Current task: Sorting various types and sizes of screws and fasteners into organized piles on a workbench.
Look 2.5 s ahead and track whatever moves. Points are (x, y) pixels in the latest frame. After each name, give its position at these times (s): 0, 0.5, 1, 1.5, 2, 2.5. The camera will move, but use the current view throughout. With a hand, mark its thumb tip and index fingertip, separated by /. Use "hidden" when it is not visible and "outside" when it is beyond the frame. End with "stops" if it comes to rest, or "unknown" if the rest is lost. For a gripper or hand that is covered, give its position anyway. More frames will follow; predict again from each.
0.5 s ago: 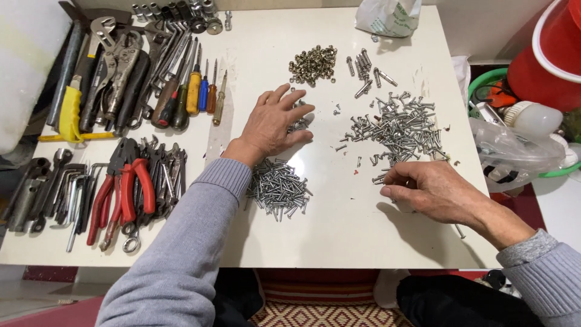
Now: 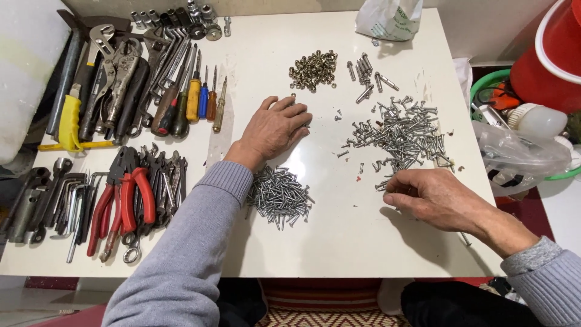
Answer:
small bunch of silver fasteners: (294, 120) (290, 114) (286, 107) (289, 125) (282, 135) (282, 135)
left hand: (308, 131)/(308, 121) (309, 134)/(310, 124) (298, 124)/(295, 125) (306, 129)/(298, 115) (314, 104)/(295, 106) (319, 95)/(302, 99)

